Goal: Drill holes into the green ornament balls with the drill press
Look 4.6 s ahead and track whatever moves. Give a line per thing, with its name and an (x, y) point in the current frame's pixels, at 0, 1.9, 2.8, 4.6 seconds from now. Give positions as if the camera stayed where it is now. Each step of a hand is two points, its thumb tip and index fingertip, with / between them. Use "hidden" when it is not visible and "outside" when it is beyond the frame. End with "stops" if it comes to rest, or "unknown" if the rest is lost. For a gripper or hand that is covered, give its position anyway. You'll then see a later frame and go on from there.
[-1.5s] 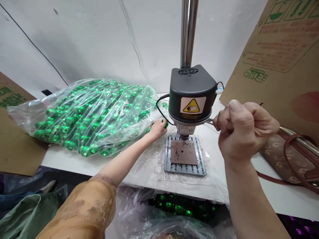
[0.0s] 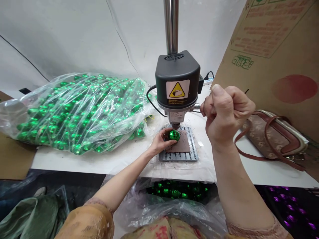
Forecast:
left hand: (177, 141)/(174, 129) (182, 144)/(176, 133) (181, 144)/(176, 133) (159, 111)/(159, 109)

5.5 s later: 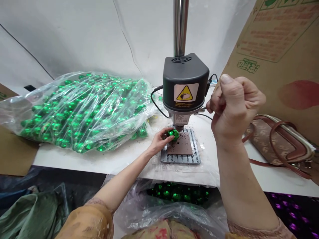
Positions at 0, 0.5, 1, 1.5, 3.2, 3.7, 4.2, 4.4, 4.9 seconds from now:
shiny green ornament ball: (174, 135) (178, 140) (179, 140) (179, 140) hidden hidden hidden hidden hidden
left hand: (174, 136)/(174, 128) (182, 145)/(179, 133) (183, 146)/(178, 133) (183, 147)/(178, 134) (161, 142)/(166, 141) unknown
right hand: (223, 76)/(225, 105) (224, 77)/(225, 106) (224, 84)/(225, 112) (220, 111)/(226, 133) (220, 86)/(224, 112) (217, 89)/(225, 114) (218, 91)/(226, 116) (220, 91)/(225, 118) (223, 91)/(224, 118)

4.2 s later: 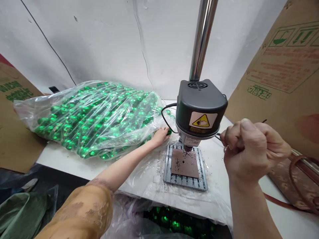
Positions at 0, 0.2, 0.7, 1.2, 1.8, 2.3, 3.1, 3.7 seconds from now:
shiny green ornament ball: hidden (165, 138) (162, 140) (176, 153) (185, 158) stops
right hand: (238, 121)/(247, 148) (240, 123)/(246, 150) (244, 123)/(244, 150) (244, 123)/(246, 150) (245, 123)/(243, 151) (245, 136)/(248, 162) (231, 153)/(242, 173) (237, 131)/(242, 157)

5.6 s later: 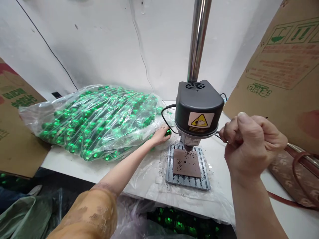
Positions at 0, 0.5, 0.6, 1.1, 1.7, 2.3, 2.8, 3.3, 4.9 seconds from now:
shiny green ornament ball: hidden (172, 151) (174, 152) (180, 151) (186, 156) (188, 159) (188, 159) (188, 159) hidden
right hand: (237, 116)/(241, 142) (240, 117)/(241, 142) (241, 117)/(241, 142) (242, 115)/(242, 142) (244, 116)/(243, 142) (243, 117)/(242, 143) (241, 134)/(246, 159) (233, 147)/(241, 168) (240, 119)/(240, 144)

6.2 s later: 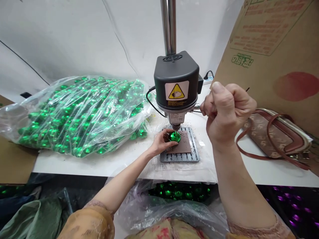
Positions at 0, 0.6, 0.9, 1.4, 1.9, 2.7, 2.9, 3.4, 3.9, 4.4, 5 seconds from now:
shiny green ornament ball: hidden hidden hidden hidden hidden hidden hidden hidden hidden (155, 123) (169, 136)
left hand: (179, 143)/(175, 132) (182, 145)/(176, 133) (181, 145)/(176, 133) (181, 146)/(176, 133) (181, 145)/(176, 133) (137, 142)/(125, 133) (118, 131)/(113, 124) (92, 109)/(88, 115) (158, 126)/(162, 122) (159, 126)/(155, 116) (172, 139)/(170, 130)
right hand: (215, 85)/(218, 112) (214, 99)/(222, 123) (211, 109)/(221, 129) (208, 119)/(221, 136) (210, 115)/(218, 135) (212, 85)/(216, 110) (212, 87)/(216, 112) (212, 87)/(215, 112) (213, 87)/(215, 112) (213, 88)/(216, 113) (215, 87)/(220, 114)

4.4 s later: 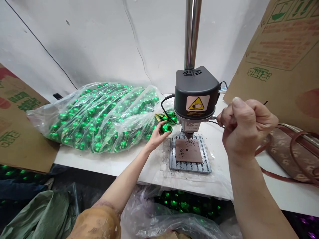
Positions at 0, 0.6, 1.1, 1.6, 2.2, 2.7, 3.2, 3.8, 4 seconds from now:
shiny green ornament ball: (167, 129) (180, 142) (186, 144) (188, 146) (188, 146) (188, 146) (189, 146) hidden hidden
left hand: (171, 131)/(167, 122) (183, 146)/(181, 137) (190, 149)/(186, 137) (193, 153)/(188, 140) (193, 153)/(187, 140) (192, 153)/(188, 140) (193, 152)/(187, 140) (182, 180)/(187, 173) (171, 134)/(175, 132)
right hand: (233, 101)/(234, 125) (235, 101)/(238, 126) (235, 102)/(239, 126) (235, 103)/(240, 128) (231, 121)/(239, 141) (225, 130)/(235, 147) (229, 118)/(235, 140) (233, 96)/(236, 121) (232, 98)/(236, 121)

